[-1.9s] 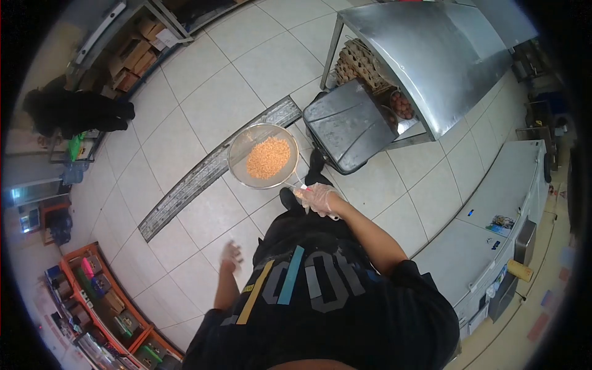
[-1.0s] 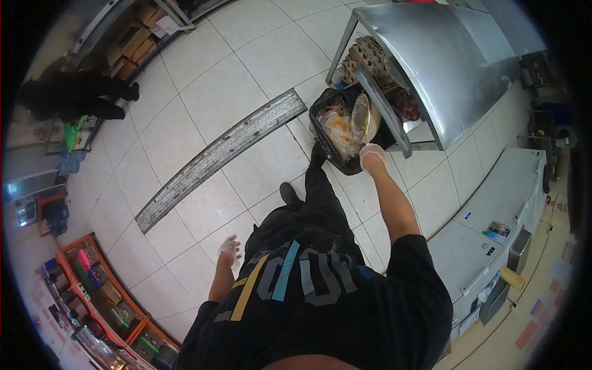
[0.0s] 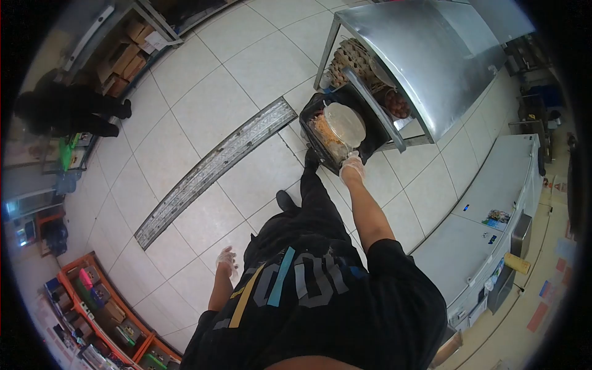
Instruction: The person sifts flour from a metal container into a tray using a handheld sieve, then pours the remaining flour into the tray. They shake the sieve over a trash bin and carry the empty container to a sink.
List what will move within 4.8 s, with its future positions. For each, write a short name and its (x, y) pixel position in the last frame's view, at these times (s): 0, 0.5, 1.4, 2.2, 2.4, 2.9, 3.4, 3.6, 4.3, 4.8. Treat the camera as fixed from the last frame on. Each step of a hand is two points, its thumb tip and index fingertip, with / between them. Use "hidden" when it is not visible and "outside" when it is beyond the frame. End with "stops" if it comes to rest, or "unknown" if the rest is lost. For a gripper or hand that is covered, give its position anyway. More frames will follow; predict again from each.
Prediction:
round mesh sieve with red handle: (344, 126) (322, 121) (350, 358) outside outside outside outside outside outside outside
left hand: (233, 250)/(232, 245) (233, 229)/(234, 225) (355, 274)/(352, 269) (387, 369)/(390, 365) outside outside outside outside outside/(391, 369) outside
right hand: (350, 158)/(353, 155) (338, 173)/(335, 176) (307, 358)/(314, 356) outside outside outside outside outside outside outside

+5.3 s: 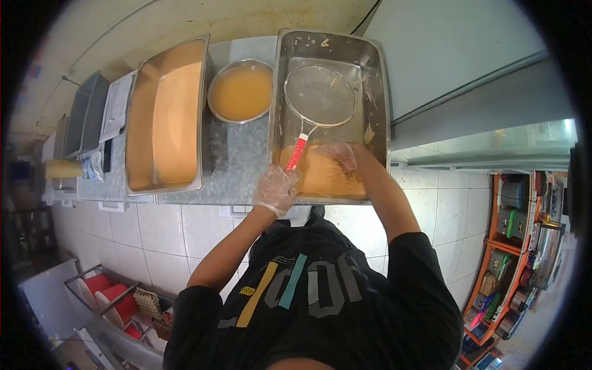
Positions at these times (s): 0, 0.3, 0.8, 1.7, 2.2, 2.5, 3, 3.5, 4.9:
right hand: (320, 157)/(318, 155) (298, 156)/(299, 160) (354, 116)/(336, 118) (333, 150)/(341, 145) (294, 171)/(288, 159) (314, 158)/(308, 160) (339, 88)/(332, 93) (323, 168)/(324, 167) (351, 90)/(341, 92)

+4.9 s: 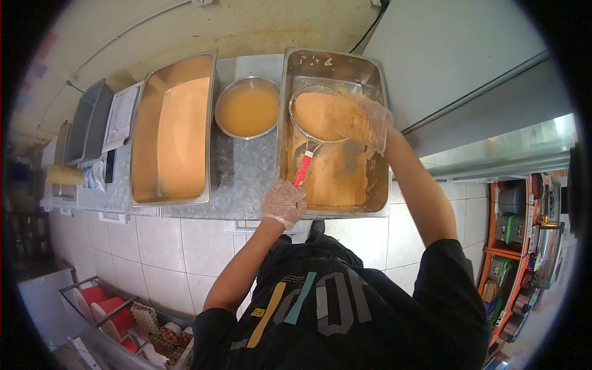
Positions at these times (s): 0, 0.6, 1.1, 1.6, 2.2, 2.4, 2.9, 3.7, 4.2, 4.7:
right hand: (355, 108)/(345, 110) (337, 161)/(339, 164) (298, 186)/(296, 181) (330, 160)/(321, 169) (352, 165)/(350, 167) (339, 192)/(339, 190) (311, 168)/(313, 160) (324, 171)/(313, 177) (355, 146)/(351, 149) (338, 160)/(344, 159)

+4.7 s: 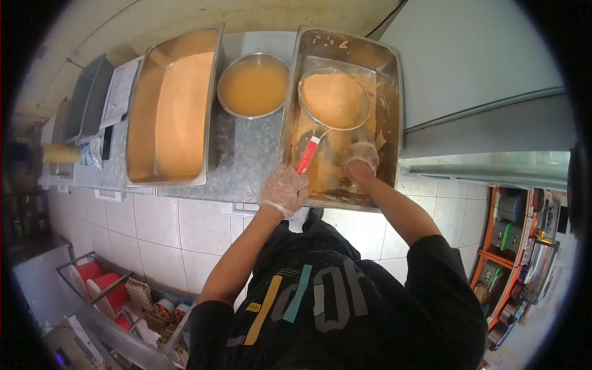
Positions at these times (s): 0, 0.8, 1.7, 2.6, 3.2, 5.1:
round mesh sieve with red handle: (333, 100) (333, 100) (333, 101) (336, 102) (336, 102) (165, 111)
left hand: (302, 188)/(299, 184) (304, 188)/(300, 183) (303, 190)/(303, 185) (357, 184)/(357, 183) (299, 225)/(297, 222) (151, 231)/(155, 230)
right hand: (345, 147)/(352, 147) (312, 174)/(308, 177) (364, 141)/(355, 141) (357, 125)/(365, 118) (337, 151)/(328, 149) (163, 176)/(166, 168)

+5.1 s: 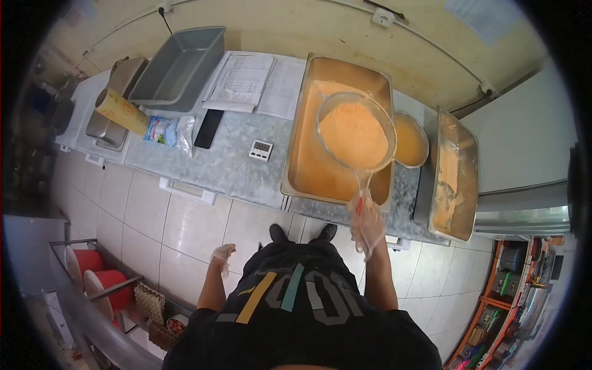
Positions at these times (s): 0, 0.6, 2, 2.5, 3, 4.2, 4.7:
round mesh sieve with red handle: (356, 133) (351, 114) (352, 95) (351, 100) (348, 98) (353, 86) (350, 100)
left hand: (236, 246)/(236, 246) (244, 247)/(245, 248) (248, 247)/(248, 247) (248, 246)/(249, 246) (255, 241)/(256, 241) (254, 257)/(259, 250) (252, 254)/(257, 246)
right hand: (357, 195)/(355, 188) (352, 170)/(352, 171) (359, 159)/(360, 162) (357, 161)/(356, 166) (352, 153)/(350, 161) (368, 139)/(361, 146) (361, 160)/(361, 166)

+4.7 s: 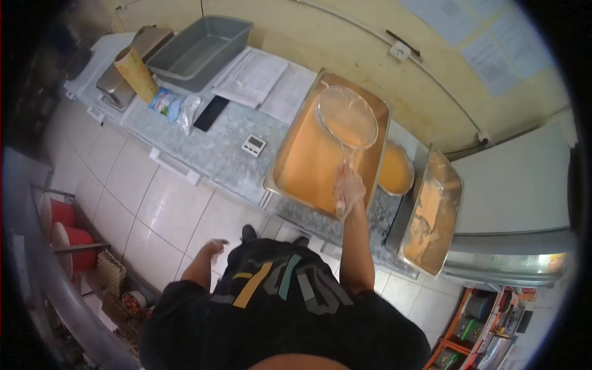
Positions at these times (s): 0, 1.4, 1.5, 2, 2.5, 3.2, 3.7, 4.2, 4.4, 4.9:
round mesh sieve with red handle: (348, 118) (344, 140) (348, 130) (354, 129) (352, 127) (355, 102) (361, 113) (378, 117) (330, 247) outside
left hand: (221, 245)/(228, 239) (354, 135)/(353, 128) (361, 125)/(360, 117) (358, 110)/(358, 100) (275, 166)/(275, 164) (227, 291)/(229, 287) (259, 327)/(257, 322) (290, 349)/(287, 345) (326, 350)/(327, 348) outside
right hand: (345, 174)/(344, 180) (334, 192)/(337, 181) (334, 186)/(336, 179) (338, 179)/(336, 178) (349, 171)/(344, 174) (356, 148)/(351, 154) (363, 149)/(357, 158) (385, 166)/(373, 170) (377, 253)/(372, 266) outside

